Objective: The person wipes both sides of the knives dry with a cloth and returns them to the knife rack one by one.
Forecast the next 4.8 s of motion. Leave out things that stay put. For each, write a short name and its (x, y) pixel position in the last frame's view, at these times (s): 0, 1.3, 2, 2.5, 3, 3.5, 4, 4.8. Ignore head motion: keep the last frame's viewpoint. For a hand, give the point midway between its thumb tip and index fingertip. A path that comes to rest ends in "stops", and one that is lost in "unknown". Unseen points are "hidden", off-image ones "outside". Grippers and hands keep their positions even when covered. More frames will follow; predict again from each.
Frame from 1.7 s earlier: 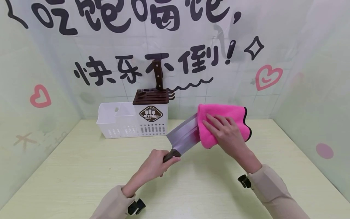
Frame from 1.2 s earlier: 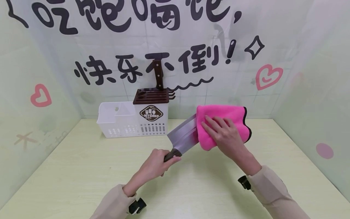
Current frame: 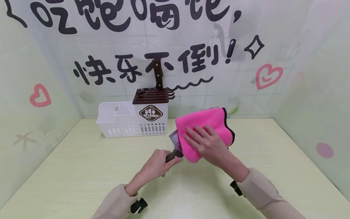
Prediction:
pink cloth with black trim: (204, 133) (197, 137) (205, 133) (210, 130) (216, 127) (221, 124) (222, 125) (209, 133)
right hand: (184, 140) (177, 145) (186, 142) (191, 137) (196, 132) (202, 127) (202, 128) (188, 139)

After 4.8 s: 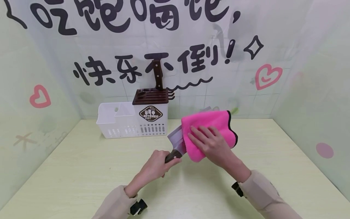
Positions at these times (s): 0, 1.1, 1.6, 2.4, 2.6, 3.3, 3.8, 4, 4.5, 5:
pink cloth with black trim: (208, 133) (199, 139) (206, 135) (220, 127) (222, 127) (225, 127) (221, 129) (217, 131) (210, 134) (201, 138)
right hand: (188, 139) (180, 147) (188, 143) (200, 130) (203, 129) (206, 128) (201, 132) (197, 134) (190, 139) (181, 146)

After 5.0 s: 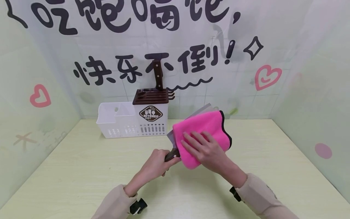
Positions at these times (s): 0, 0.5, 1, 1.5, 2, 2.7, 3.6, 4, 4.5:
pink cloth with black trim: (201, 137) (198, 138) (194, 135) (195, 132) (204, 127) (216, 124) (223, 127) (227, 127) (227, 126)
right hand: (182, 146) (179, 147) (175, 143) (176, 141) (186, 135) (197, 128) (205, 129) (208, 129) (212, 128)

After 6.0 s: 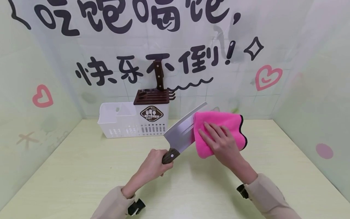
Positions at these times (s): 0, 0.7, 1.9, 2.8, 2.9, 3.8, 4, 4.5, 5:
pink cloth with black trim: (219, 133) (206, 139) (196, 137) (204, 129) (206, 128) (223, 124) (223, 125) (223, 131) (225, 133)
right hand: (198, 133) (185, 144) (176, 145) (185, 137) (188, 135) (205, 126) (209, 125) (218, 125) (223, 129)

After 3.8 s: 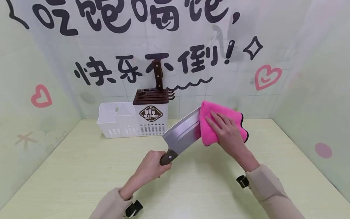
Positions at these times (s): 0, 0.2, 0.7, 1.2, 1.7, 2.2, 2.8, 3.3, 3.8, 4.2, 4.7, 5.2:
steel cleaver with dark wooden handle: (177, 140) (177, 140) (178, 141) (179, 141) (182, 143) (187, 147) (187, 143) (186, 141) stops
pink cloth with black trim: (222, 123) (223, 124) (222, 131) (224, 132) (224, 130) (225, 121) (217, 120) (213, 128) (203, 135) (200, 137) (201, 136) (209, 129)
left hand: (163, 164) (162, 164) (162, 165) (163, 161) (167, 160) (172, 159) (172, 158) (172, 156) (172, 158) (171, 157) (171, 157) (171, 159)
right hand: (204, 125) (208, 125) (217, 125) (223, 128) (224, 127) (219, 119) (212, 121) (195, 131) (184, 138) (182, 142) (184, 142) (191, 134)

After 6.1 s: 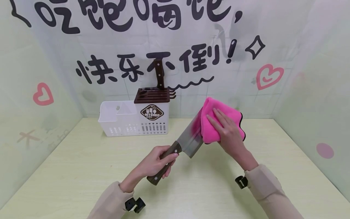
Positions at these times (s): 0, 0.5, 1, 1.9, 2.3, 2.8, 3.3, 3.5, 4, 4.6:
pink cloth with black trim: (221, 122) (221, 123) (215, 128) (202, 137) (202, 137) (206, 133) (209, 129) (211, 128) (216, 124) (222, 122)
right hand: (204, 125) (204, 126) (196, 131) (183, 143) (184, 144) (187, 138) (191, 134) (192, 132) (198, 128) (205, 125)

